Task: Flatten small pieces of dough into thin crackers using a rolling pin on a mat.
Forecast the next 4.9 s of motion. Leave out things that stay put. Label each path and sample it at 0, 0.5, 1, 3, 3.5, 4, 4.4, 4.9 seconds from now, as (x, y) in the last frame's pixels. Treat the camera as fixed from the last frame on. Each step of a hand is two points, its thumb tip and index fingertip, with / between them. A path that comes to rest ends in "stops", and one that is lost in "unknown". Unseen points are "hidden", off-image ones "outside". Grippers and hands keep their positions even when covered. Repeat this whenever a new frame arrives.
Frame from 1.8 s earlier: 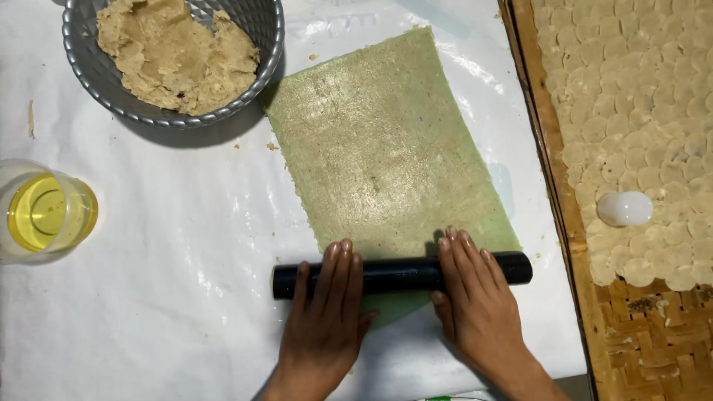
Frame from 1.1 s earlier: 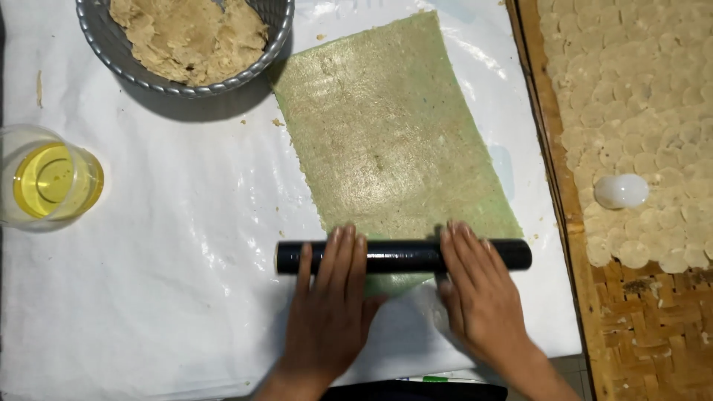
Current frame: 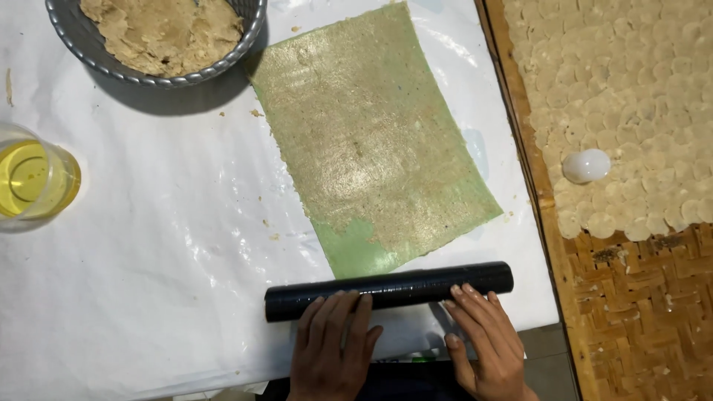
black rolling pin: (389, 291) (350, 313) (256, 290) hidden hidden (269, 257) (233, 253) (225, 255)
small piece of dough: hidden hidden hidden hidden hidden hidden (205, 1) (383, 223)
left hand: (379, 326)/(366, 296) (337, 334)/(325, 296) (252, 328)/(209, 305) unknown
right hand: (448, 333)/(447, 306) (464, 278)/(466, 251) (458, 244)/(451, 244) (165, 1)/outside (152, 16)/outside outside (212, 14)/outside (391, 226)/(389, 213)

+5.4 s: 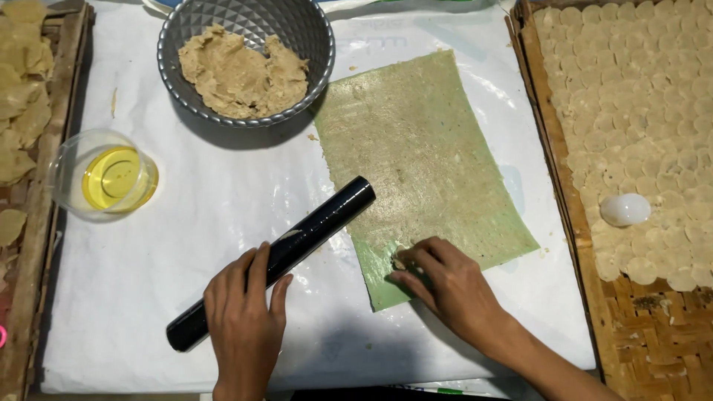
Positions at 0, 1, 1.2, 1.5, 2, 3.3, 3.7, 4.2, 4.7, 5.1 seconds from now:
black rolling pin: (273, 263) (382, 257) (384, 258) (375, 239) (375, 239) (389, 241) (389, 239) (390, 256) (395, 214) (396, 219)
green mat covered with thin dough: (419, 178) (419, 178) (419, 178) (419, 178) (419, 178) (419, 178) (419, 178) (418, 177) (418, 151) (418, 151)
small piece of dough: (400, 263) (401, 246) (401, 242) (401, 237) stops
left hand: (288, 278)/(264, 245) (379, 268)/(383, 234) (380, 270)/(386, 237) (394, 243)/(371, 198) (368, 255)/(350, 227) (386, 249)/(361, 207) (386, 239)/(356, 196) (374, 269)/(368, 237) (379, 233)/(378, 197) (391, 207)/(362, 166)
right hand: (394, 275)/(401, 262) (438, 264)/(441, 246) (422, 257)/(423, 211) (414, 217)/(413, 177) (425, 202)/(413, 178) (427, 229)/(425, 191) (425, 230)/(428, 183) (419, 316)/(411, 301) (411, 245)/(423, 236) (424, 188)/(438, 151)

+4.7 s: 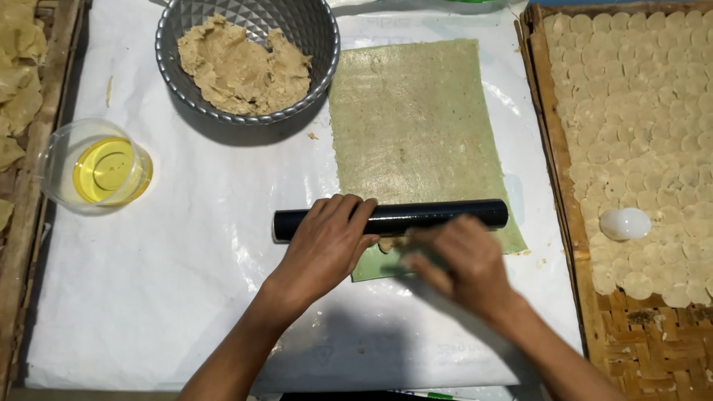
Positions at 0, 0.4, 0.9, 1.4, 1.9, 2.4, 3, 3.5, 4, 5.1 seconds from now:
black rolling pin: (391, 219) (392, 225) (397, 264) (400, 307) (404, 327) (405, 321) (402, 256) (400, 232) (398, 205) (402, 237)
left hand: (374, 238)/(375, 201) (387, 213)/(360, 169) (383, 296)/(365, 248) (374, 330)/(344, 287) (373, 345)/(359, 319) (377, 342)/(362, 312) (376, 274)/(369, 238) (382, 222)/(351, 180) (372, 160)/(337, 123) (381, 227)/(353, 186)
right hand: (406, 252)/(419, 244) (422, 194)/(438, 157) (438, 273)/(450, 230) (451, 337)/(456, 318) (399, 333)/(384, 303) (396, 256)/(393, 248) (425, 239)/(421, 218) (406, 201)/(416, 154) (415, 129)/(430, 100) (421, 195)/(434, 155)

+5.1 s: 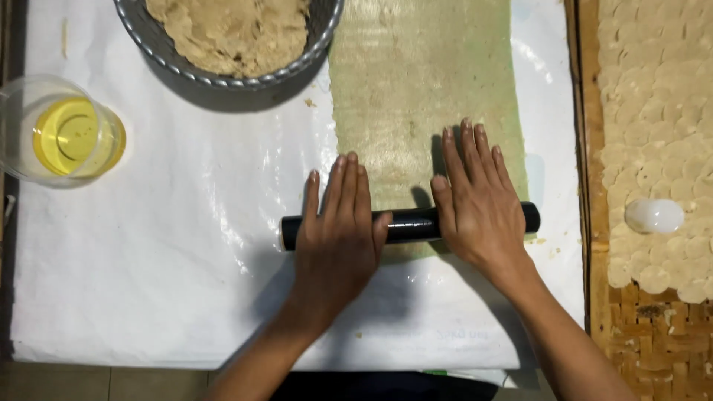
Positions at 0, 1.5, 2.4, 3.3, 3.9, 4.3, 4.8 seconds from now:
black rolling pin: (410, 225) (422, 315) (421, 263) (410, 221) (409, 233) (410, 227) (414, 270)
left hand: (388, 214)/(358, 166) (385, 332)/(365, 304) (382, 286)/(370, 249) (346, 183)/(347, 157) (365, 207)/(340, 166) (384, 202)/(341, 148) (375, 294)/(361, 251)
right hand: (435, 179)/(453, 131) (420, 279)/(404, 256) (437, 258)/(438, 224) (417, 194)/(427, 144) (423, 215)/(438, 166) (426, 205)/(438, 157) (434, 303)/(444, 254)

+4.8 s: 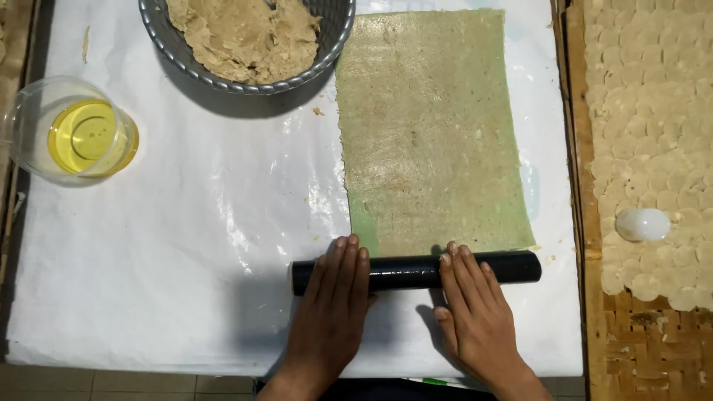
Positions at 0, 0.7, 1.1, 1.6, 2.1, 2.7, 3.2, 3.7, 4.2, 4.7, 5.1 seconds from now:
black rolling pin: (417, 272) (429, 177) (422, 200) (422, 192) (414, 224) (414, 212) (401, 274) (427, 273) (424, 228) (436, 279) (438, 300)
left hand: (377, 295)/(365, 252) (409, 154)/(383, 104) (396, 210)/(376, 149) (398, 171)/(376, 121) (378, 241)/(361, 183) (394, 199)/(373, 148) (362, 311)/(355, 273) (385, 289)/(363, 251) (412, 235)/(377, 183) (418, 339)/(409, 287) (384, 331)/(370, 303)
right hand: (436, 305)/(445, 256) (446, 145)/(458, 111) (429, 215)/(455, 169) (439, 183)/(463, 144) (430, 249)/(438, 204) (442, 215)/(466, 173) (430, 342)/(439, 300) (481, 257)/(480, 222) (459, 203)/(462, 161) (488, 298)/(496, 256) (476, 300)/(481, 276)

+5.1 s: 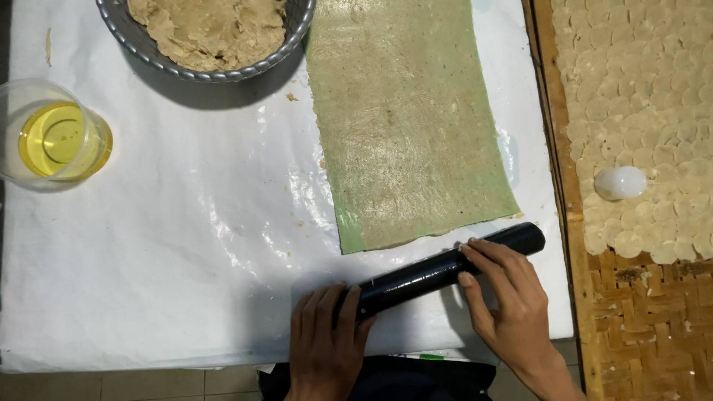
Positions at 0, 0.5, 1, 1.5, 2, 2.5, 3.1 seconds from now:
black rolling pin: (423, 277) (418, 217) (439, 201) (446, 253) (442, 291) (442, 298) (442, 305)
left hand: (374, 313)/(356, 287) (372, 244)/(355, 209) (391, 222)/(372, 178) (403, 323)/(388, 283) (376, 326)/(374, 317) stops
right hand: (461, 274)/(464, 250) (451, 197)/(454, 178) (464, 195)/(470, 156) (490, 291)/(491, 251) (463, 258)/(466, 235) (457, 225)/(448, 234) (413, 243)/(401, 249)

